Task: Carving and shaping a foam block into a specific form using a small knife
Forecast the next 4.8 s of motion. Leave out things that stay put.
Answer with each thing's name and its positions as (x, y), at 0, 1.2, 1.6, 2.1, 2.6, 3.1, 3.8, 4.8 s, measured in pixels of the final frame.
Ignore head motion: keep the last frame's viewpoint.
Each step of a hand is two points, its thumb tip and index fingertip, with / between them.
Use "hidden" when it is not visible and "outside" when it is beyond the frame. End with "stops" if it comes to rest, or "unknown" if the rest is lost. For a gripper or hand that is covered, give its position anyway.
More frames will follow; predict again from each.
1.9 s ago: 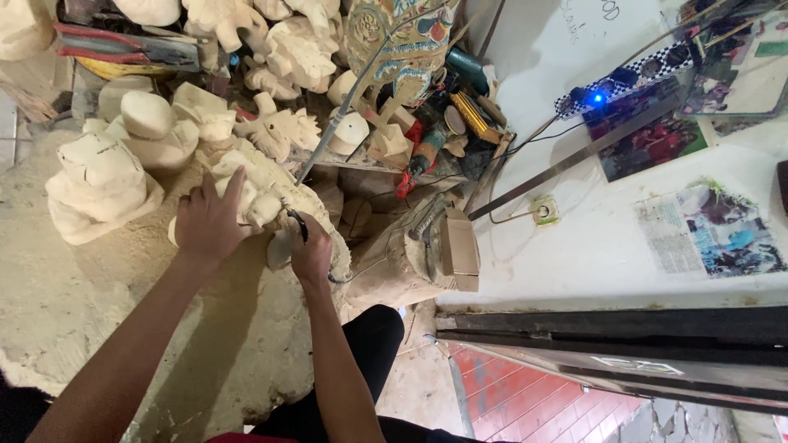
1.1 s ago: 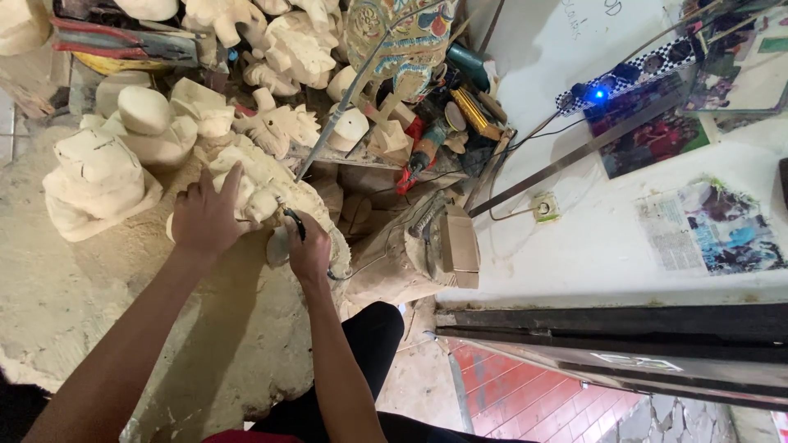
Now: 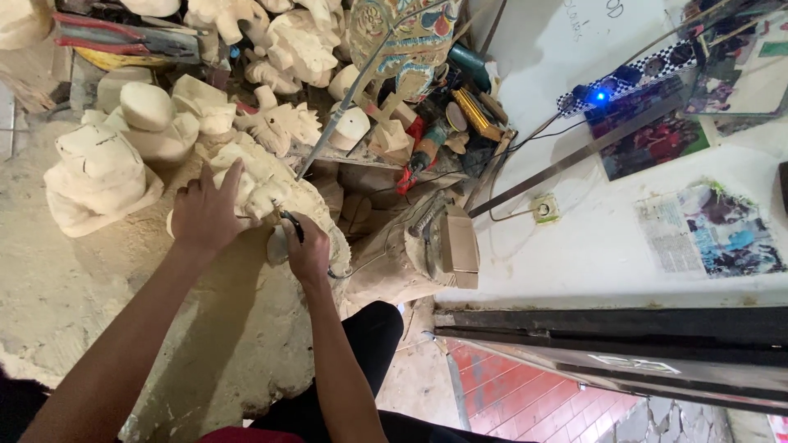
left hand: (258, 220)/(238, 162) (254, 221)/(239, 162) (245, 199)/(244, 161) (250, 216)/(240, 163) (250, 220)/(241, 163) (250, 221)/(239, 167) (238, 216)/(216, 158) (237, 216)/(219, 163)

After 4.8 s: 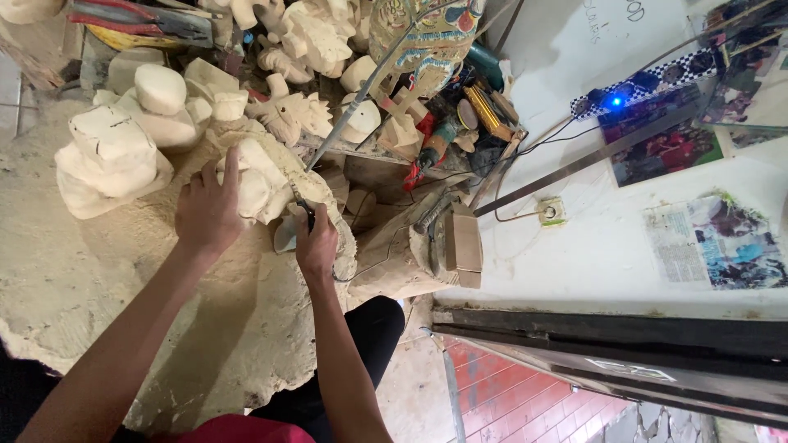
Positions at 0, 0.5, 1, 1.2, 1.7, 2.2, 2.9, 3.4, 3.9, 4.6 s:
left hand: (244, 203)/(229, 148) (244, 208)/(224, 146) (245, 212)/(223, 144) stops

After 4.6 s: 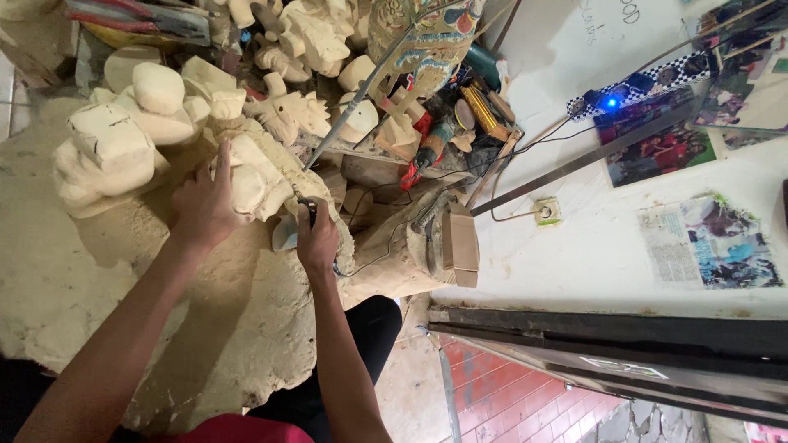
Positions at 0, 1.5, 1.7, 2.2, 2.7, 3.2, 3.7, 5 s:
left hand: (248, 215)/(222, 140) (251, 213)/(221, 137) (250, 215)/(221, 137) (251, 216)/(221, 140) (252, 220)/(225, 140) (244, 206)/(228, 139) (260, 218)/(229, 134) (268, 214)/(237, 152)

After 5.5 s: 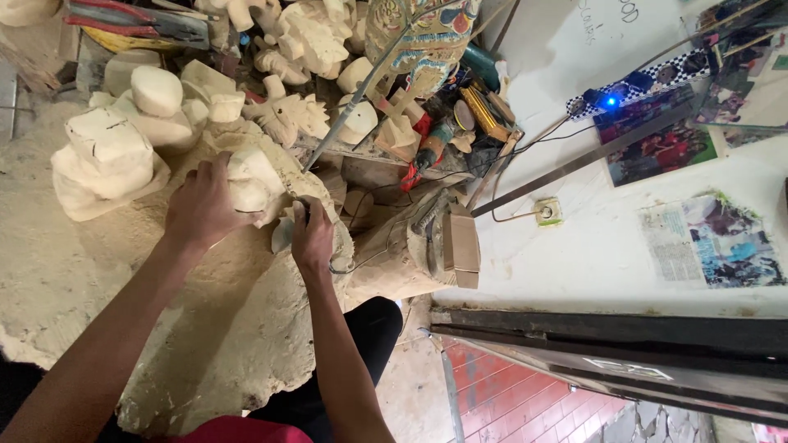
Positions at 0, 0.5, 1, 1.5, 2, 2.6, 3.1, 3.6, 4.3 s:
left hand: (258, 213)/(227, 155) (258, 216)/(228, 155) (258, 216)/(227, 155) (258, 217)/(229, 158) (258, 222)/(234, 160) (260, 205)/(251, 148) (259, 209)/(256, 152) stops

